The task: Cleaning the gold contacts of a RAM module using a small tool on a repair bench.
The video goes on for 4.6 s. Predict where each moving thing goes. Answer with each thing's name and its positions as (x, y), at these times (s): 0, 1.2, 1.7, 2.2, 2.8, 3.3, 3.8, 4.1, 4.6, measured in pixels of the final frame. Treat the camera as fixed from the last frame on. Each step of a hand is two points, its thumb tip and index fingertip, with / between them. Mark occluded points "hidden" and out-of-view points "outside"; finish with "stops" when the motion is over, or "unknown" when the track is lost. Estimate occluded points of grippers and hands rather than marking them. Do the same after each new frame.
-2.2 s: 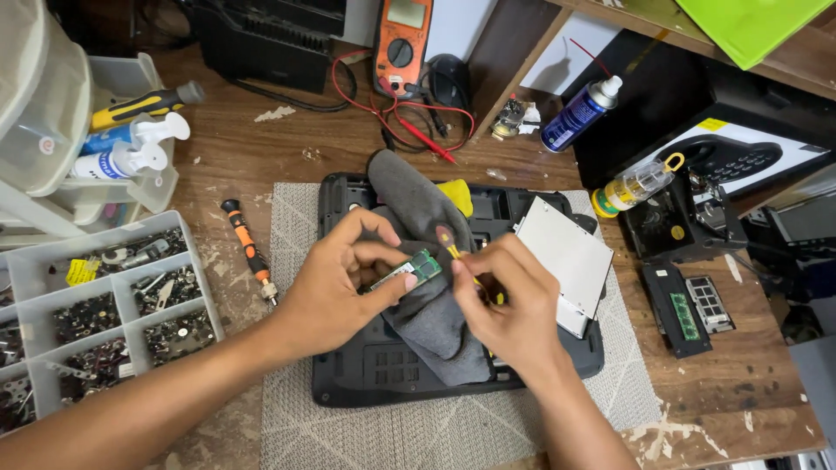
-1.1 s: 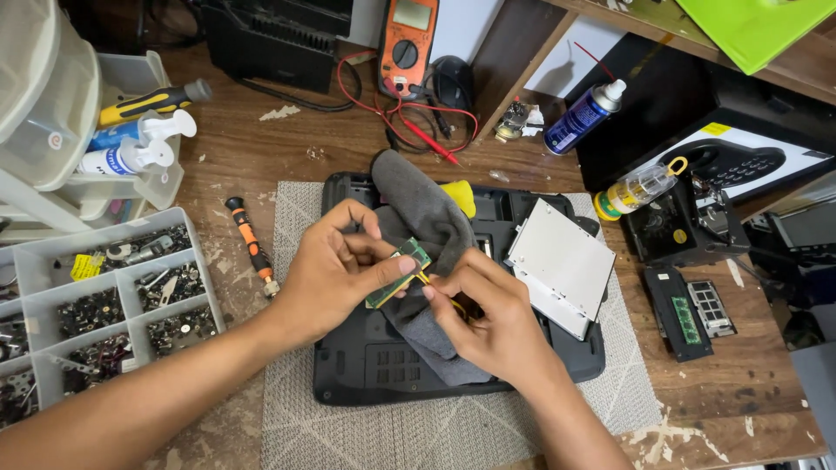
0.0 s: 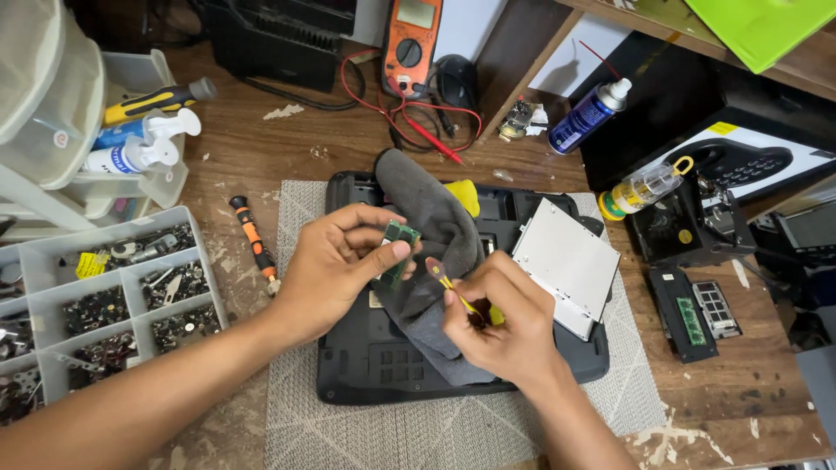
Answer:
green RAM module with white label: (397, 253) (416, 272) (418, 262) (401, 233) (417, 268) (427, 285) (380, 251) (381, 248) (386, 254)
small yellow-handled cleaning tool: (456, 292) (447, 286) (476, 274) (454, 288) (450, 288) (468, 272) (464, 278) (449, 290) (445, 288)
left hand: (412, 248)/(407, 222) (405, 273)/(396, 261) (411, 268)/(404, 251) (399, 235)/(391, 229) (415, 270)/(412, 261) (425, 289)/(422, 276) (410, 263)/(378, 236) (408, 249)/(403, 232) (411, 253)/(404, 244)
right hand: (447, 285)/(455, 301) (440, 280)/(443, 291) (473, 269)/(472, 280) (447, 279)/(455, 295) (444, 280)/(450, 298) (462, 266)/(464, 278) (456, 271)/(460, 283) (438, 283)/(447, 297) (437, 281)/(443, 294)

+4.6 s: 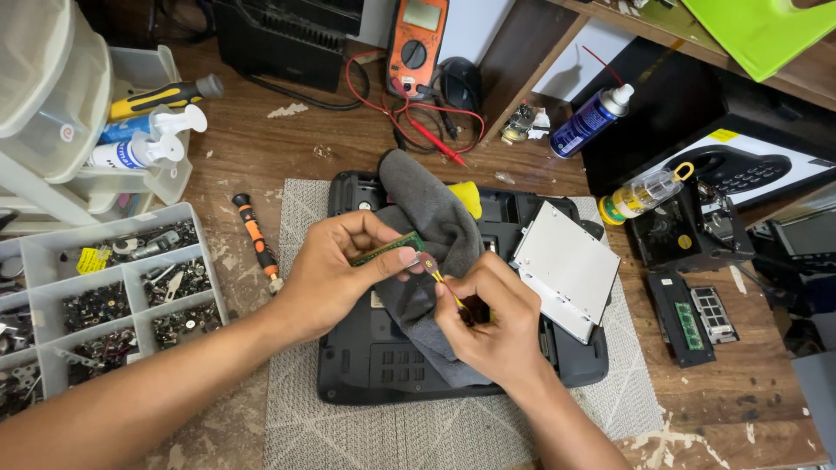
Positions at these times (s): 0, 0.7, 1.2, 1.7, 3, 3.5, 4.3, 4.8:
green RAM module with white label: (389, 253) (395, 274) (382, 250) (392, 272) (402, 267) (399, 260) (405, 272) (399, 261)
small yellow-handled cleaning tool: (448, 289) (468, 275) (444, 290) (447, 283) (442, 290) (438, 289) (481, 274) (469, 288)
left hand: (415, 253)/(408, 244) (424, 277)/(420, 261) (407, 248)/(407, 240) (417, 281)/(420, 265) (420, 282)/(431, 244) (415, 277)/(424, 237) (415, 290)/(428, 253) (416, 277)/(410, 237)
right hand: (441, 281)/(447, 295) (464, 269)/(467, 284) (437, 286)/(439, 287) (440, 274)/(441, 287) (429, 277)/(431, 293) (431, 277)/(431, 293) (476, 269)/(476, 282) (456, 278)/(464, 291)

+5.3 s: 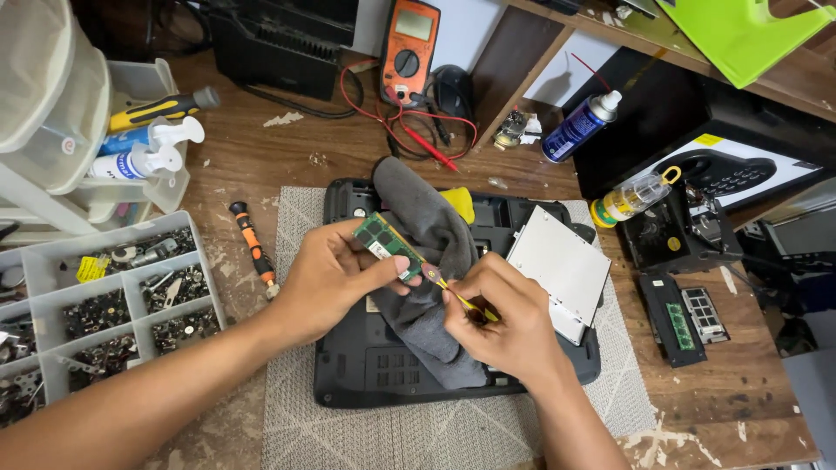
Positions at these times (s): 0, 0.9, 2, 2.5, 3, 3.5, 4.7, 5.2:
green RAM module with white label: (389, 247) (424, 293) (412, 264) (413, 262) (411, 259) (411, 260) (417, 285) (403, 291)
small yellow-handled cleaning tool: (460, 298) (474, 275) (440, 291) (444, 287) (443, 287) (441, 293) (451, 284) (455, 294)
left hand: (409, 267)/(409, 251) (427, 310)/(415, 312) (421, 272)/(424, 274) (422, 270)/(422, 271) (419, 270)/(421, 270) (418, 270)/(418, 270) (418, 288)/(419, 292) (402, 292)/(412, 302)
right hand: (444, 288)/(450, 298) (474, 266)/(471, 275) (431, 284)/(437, 297) (435, 281)/(439, 294) (433, 280)/(437, 293) (430, 287)/(437, 296) (444, 275)/(448, 289) (444, 285)/(450, 298)

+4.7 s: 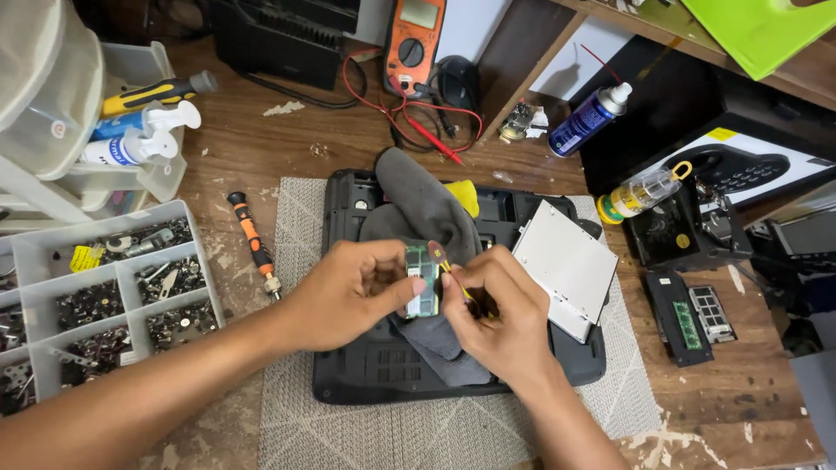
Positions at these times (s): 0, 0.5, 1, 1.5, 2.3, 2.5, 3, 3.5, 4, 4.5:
green RAM module with white label: (421, 279) (406, 286) (404, 290) (394, 273) (412, 276) (414, 278) (413, 276) (416, 267) (411, 255) (411, 255)
small yellow-handled cleaning tool: (456, 279) (459, 290) (449, 291) (451, 291) (469, 275) (454, 290) (459, 287) (449, 298) stops
left hand: (421, 283)/(422, 287) (404, 287)/(415, 297) (403, 295)/(425, 303) (399, 273)/(411, 284) (410, 279)/(420, 288) (411, 279)/(417, 290) (411, 278)/(417, 285) (417, 270)/(428, 271) (415, 262)/(427, 262) (415, 259)/(426, 261)
right hand: (449, 270)/(452, 284) (449, 280)/(454, 294) (441, 282)/(443, 296) (442, 282)/(448, 298) (463, 266)/(464, 282) (444, 285)/(450, 296) (449, 277)/(452, 291) (439, 287)/(442, 299) (435, 286)/(445, 302) (434, 291)/(442, 307)

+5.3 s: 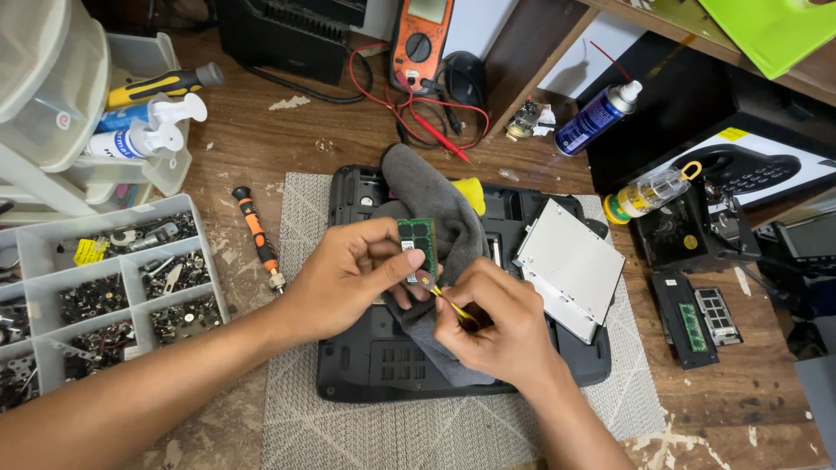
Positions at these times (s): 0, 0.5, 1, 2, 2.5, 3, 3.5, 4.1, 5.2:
green RAM module with white label: (418, 252) (416, 256) (417, 256) (418, 256) (421, 260) (428, 269) (423, 282) (413, 287) (411, 280)
small yellow-handled cleaning tool: (449, 303) (453, 302) (454, 300) (450, 300) (448, 302) (447, 303) (461, 284) (453, 300) (452, 299)
left hand: (418, 256)/(426, 262) (422, 260)/(431, 261) (422, 259)/(433, 260) (419, 257)/(436, 258) (411, 249)/(427, 277) (417, 290)/(435, 276) (418, 297)/(445, 274) (418, 293)/(447, 293) (413, 281)/(434, 288)
right hand: (438, 292)/(449, 308) (439, 290)/(450, 306) (443, 290)/(451, 306) (438, 289)/(445, 305) (435, 293)/(446, 307) (432, 294)/(444, 307) (452, 275)/(453, 292) (439, 290)/(452, 306) (437, 297)/(458, 307)

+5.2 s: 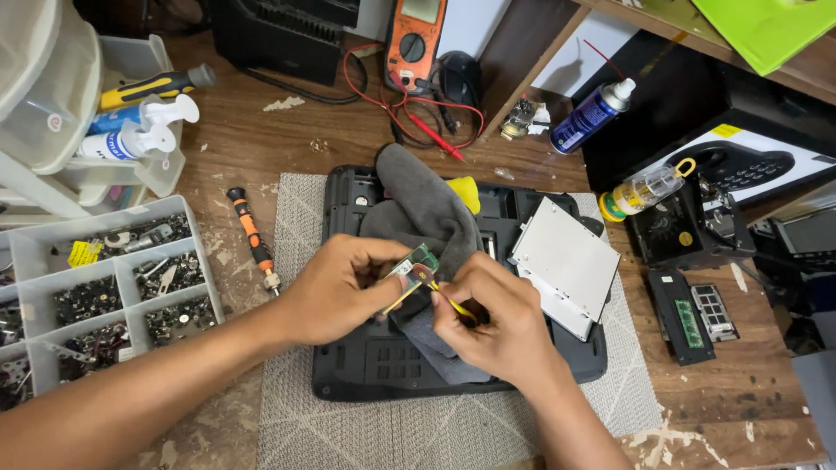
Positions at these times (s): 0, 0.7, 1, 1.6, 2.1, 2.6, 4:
green RAM module with white label: (406, 279) (408, 286) (409, 282) (421, 279) (426, 265) (431, 276) (428, 269)
small yellow-handled cleaning tool: (447, 298) (446, 297) (470, 287) (451, 292) stops
left hand: (408, 280)/(429, 287) (409, 290)/(438, 285) (406, 292)/(434, 289) (404, 267)/(441, 259) (408, 267)/(433, 267) (424, 282)/(431, 285) (417, 270)/(431, 270)
right hand: (432, 296)/(452, 305) (435, 286)/(439, 302) (459, 274)/(462, 288) (440, 279)/(447, 295) (437, 282)/(440, 298) stops

